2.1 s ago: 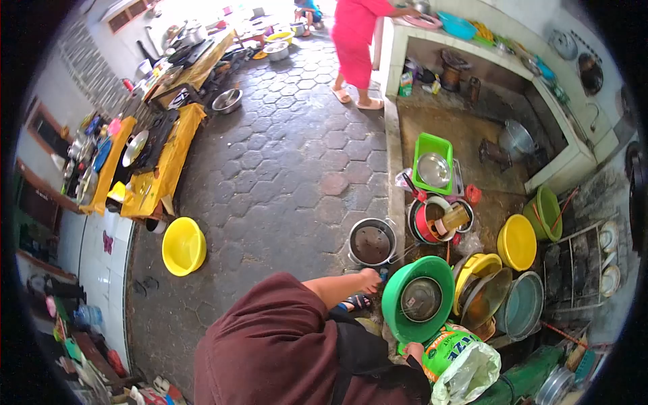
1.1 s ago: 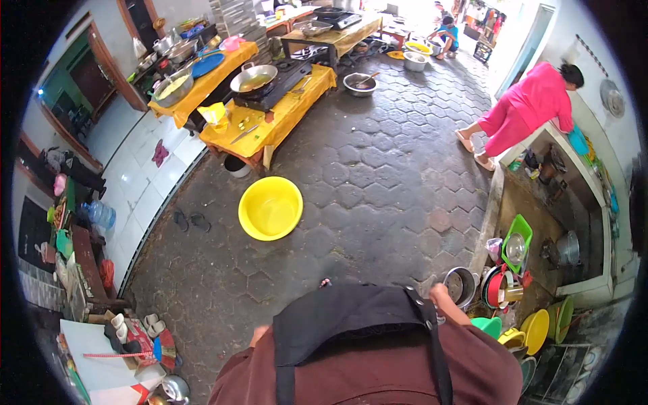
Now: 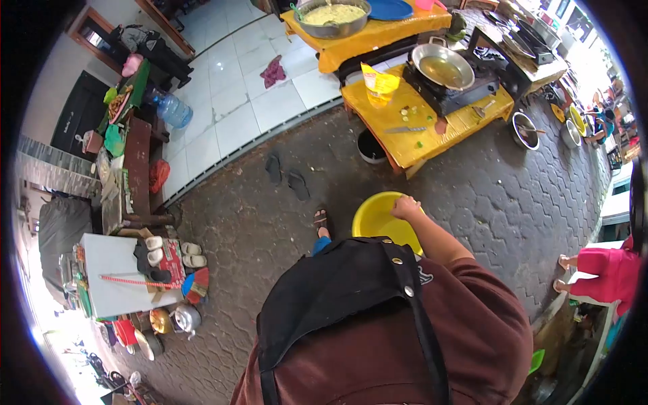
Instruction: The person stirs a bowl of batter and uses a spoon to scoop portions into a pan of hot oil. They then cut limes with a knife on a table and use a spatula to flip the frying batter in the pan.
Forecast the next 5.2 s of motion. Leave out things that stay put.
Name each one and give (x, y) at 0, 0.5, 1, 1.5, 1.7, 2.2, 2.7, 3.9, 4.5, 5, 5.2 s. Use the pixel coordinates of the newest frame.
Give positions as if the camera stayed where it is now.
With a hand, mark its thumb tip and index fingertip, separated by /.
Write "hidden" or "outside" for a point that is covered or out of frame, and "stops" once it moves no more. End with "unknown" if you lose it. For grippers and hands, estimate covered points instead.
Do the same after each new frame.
long metal serving spoon: (330, 22) (330, 22) (330, 22) (333, 8) (335, 8) (327, 14) (315, 15) (321, 17) (324, 18) (320, 22) (320, 15)
left hand: (271, 317)/(268, 317) (236, 163)/(237, 164) (302, 88)/(303, 89) (285, 53)/(286, 56) (290, 31)/(290, 34) (295, 22)/(296, 24) stops
right hand: (396, 211)/(396, 207) (348, 125)/(349, 120) (334, 26)/(336, 19) (342, 9)/(341, 7) (342, 14)/(343, 13) (329, 17)/(331, 18) (319, 15)/(321, 15) (328, 15)/(326, 18) (328, 16)/(329, 18) (328, 19)/(327, 22) (328, 12)/(326, 15)

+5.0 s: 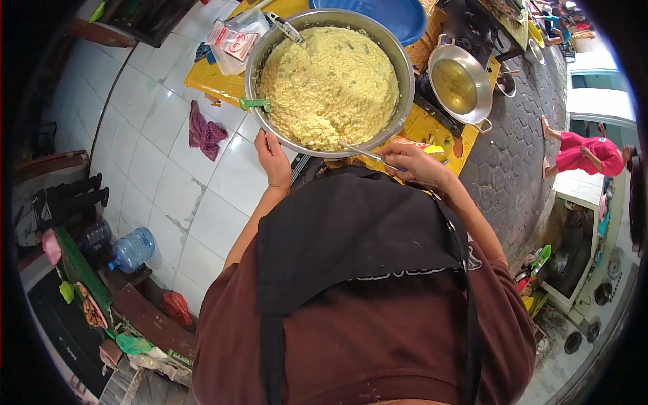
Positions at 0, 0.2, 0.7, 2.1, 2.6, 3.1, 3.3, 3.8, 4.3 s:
long metal serving spoon: (354, 150) (359, 142) (407, 117) (467, 106) (469, 105) (464, 101) (463, 100) (464, 102) (481, 88)
left hand: (271, 135)/(269, 127) (272, 134)/(270, 127) (269, 122)/(271, 119) stops
right hand: (390, 163)/(380, 159) (398, 159)/(385, 154) (437, 142)/(423, 137) (458, 132)/(463, 121) (458, 127)/(465, 119) (455, 123)/(459, 116) (453, 122)/(458, 115) (453, 124)/(459, 115) (487, 121)/(483, 112)

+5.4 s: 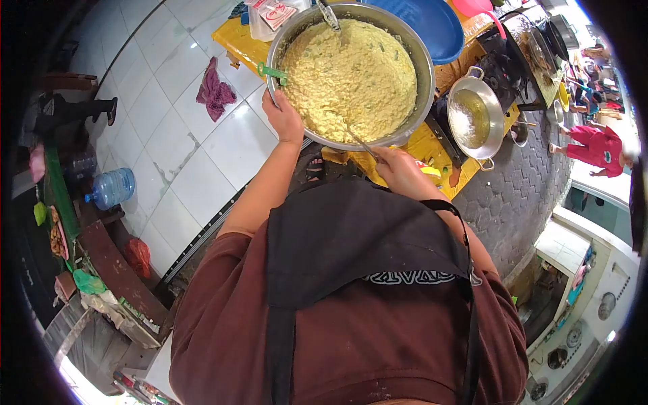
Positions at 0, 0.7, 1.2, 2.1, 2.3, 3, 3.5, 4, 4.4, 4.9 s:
long metal serving spoon: (358, 140) (358, 139) (367, 141) (380, 134) (430, 115) (476, 109) (468, 106) stops
right hand: (382, 166)/(374, 150) (392, 161)/(379, 153) (391, 163)/(381, 149) (413, 159)/(398, 150) (461, 156)/(448, 144) (473, 117)/(471, 119) (462, 120)/(467, 116) (460, 118)/(465, 116) (459, 117)/(462, 117) (456, 121)/(462, 120)

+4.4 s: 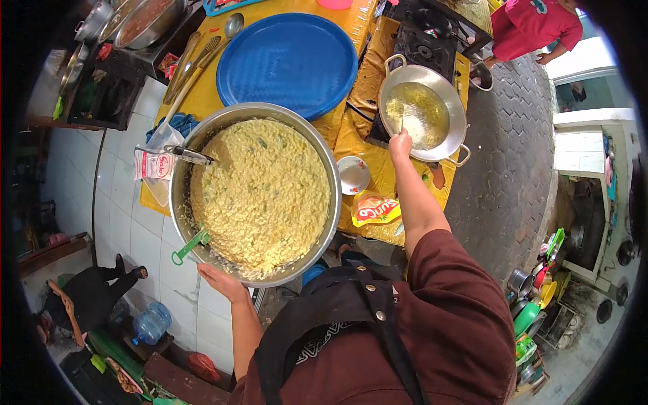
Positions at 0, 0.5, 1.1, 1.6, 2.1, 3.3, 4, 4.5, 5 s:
long metal serving spoon: (400, 118) (400, 120) (416, 114) (276, 246) (263, 279) (387, 172) (422, 100) (423, 95) (432, 103)
right hand: (400, 136)/(405, 130) (400, 139)/(406, 133) (436, 149)/(430, 137) (332, 264)/(315, 249) (311, 294)/(292, 278) (445, 204)/(426, 189) (437, 119)/(432, 108) (440, 119)/(434, 106) (448, 119)/(442, 108)

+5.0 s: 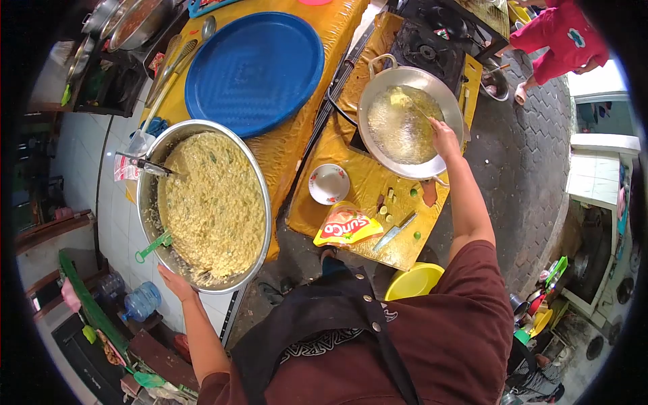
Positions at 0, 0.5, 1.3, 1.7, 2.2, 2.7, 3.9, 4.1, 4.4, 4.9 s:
long metal serving spoon: (420, 112) (423, 103) (296, 151) (188, 258) (189, 297) (205, 291) (441, 122) (441, 119) (446, 115) (441, 124)
left hand: (159, 268)/(163, 261) (160, 268)/(163, 260) (163, 266)/(169, 256) (161, 267)/(168, 259) (159, 269)/(162, 256) (161, 269)/(164, 257) (170, 275)/(167, 269) stops
right hand: (437, 132)/(431, 118) (445, 116)/(433, 104) (353, 210)/(346, 179) (225, 289)/(213, 271) (218, 319)/(206, 301) (235, 317)/(232, 299) (449, 140)/(448, 130) (448, 141)/(447, 130) (452, 141)/(451, 129) (444, 139)/(445, 131)

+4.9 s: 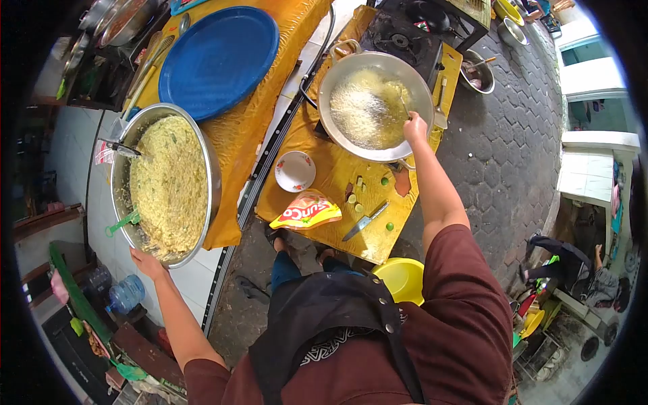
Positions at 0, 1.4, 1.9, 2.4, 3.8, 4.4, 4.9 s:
long metal serving spoon: (405, 105) (161, 222) (153, 261) (161, 267) (401, 126) (414, 124) (403, 131)
right hand: (409, 121)/(410, 113) (199, 241)/(183, 225) (182, 281)/(172, 267) (181, 279)/(181, 267) (395, 147)/(402, 140) (401, 147)/(412, 138) (400, 147)/(403, 143)

